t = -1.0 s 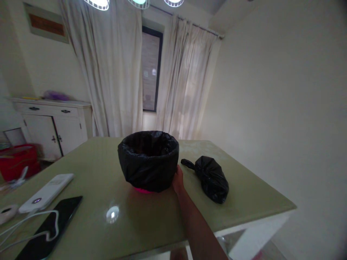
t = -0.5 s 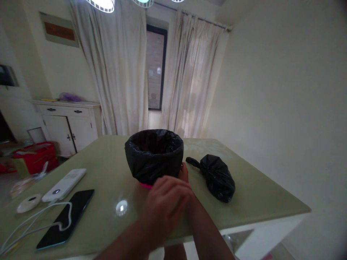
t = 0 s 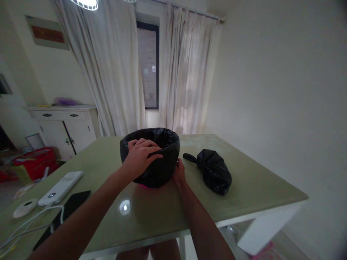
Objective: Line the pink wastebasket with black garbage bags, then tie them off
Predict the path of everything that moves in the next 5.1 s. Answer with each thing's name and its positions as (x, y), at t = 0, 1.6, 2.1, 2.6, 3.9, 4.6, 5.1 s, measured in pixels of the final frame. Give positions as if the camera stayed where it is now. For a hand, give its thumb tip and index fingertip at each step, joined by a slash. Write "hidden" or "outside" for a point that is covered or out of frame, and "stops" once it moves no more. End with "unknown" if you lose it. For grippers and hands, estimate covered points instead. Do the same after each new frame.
black garbage bag: (152, 157) (152, 128) (128, 140) (104, 153) (65, 172) stops
black garbage bag: (214, 170) (214, 170) (214, 170) (214, 170) (188, 113) (153, 157) (156, 154)
left hand: (161, 154)/(161, 152) (145, 94)/(145, 98) unknown
right hand: (172, 161)/(172, 160) (173, 165)/(172, 161) (174, 165)/(172, 161) (175, 166)/(173, 162) (180, 91)/(184, 85) (160, 147)/(158, 145) (166, 148)/(160, 142)

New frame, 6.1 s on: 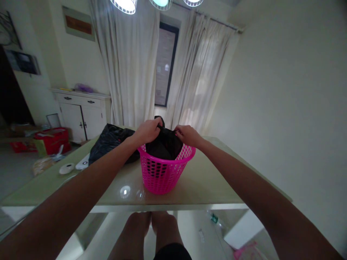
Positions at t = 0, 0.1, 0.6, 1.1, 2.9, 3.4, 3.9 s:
black garbage bag: (164, 143) (164, 143) (167, 142) (165, 143) (165, 151) (159, 157) (159, 151)
left hand: (158, 128)/(163, 126) (160, 128)/(164, 129) (165, 128)/(164, 131) (167, 132)/(162, 133) unknown
right hand: (175, 132)/(173, 133) (173, 131)/(172, 132) (171, 136)/(176, 136) (170, 135)/(172, 131) (205, 149)/(204, 146) (205, 148)/(206, 143) (181, 143)/(184, 143)

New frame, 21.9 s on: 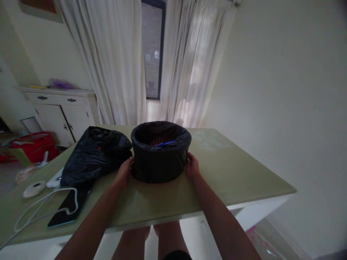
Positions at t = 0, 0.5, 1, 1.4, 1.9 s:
left hand: (136, 156)/(139, 158) (124, 153)/(119, 150) (135, 148)/(134, 140) (139, 148)/(140, 143) (136, 162)/(130, 161)
right hand: (188, 152)/(184, 153) (202, 138)/(197, 137) (188, 137)/(190, 138) (190, 136)/(191, 137) (196, 137)/(199, 134)

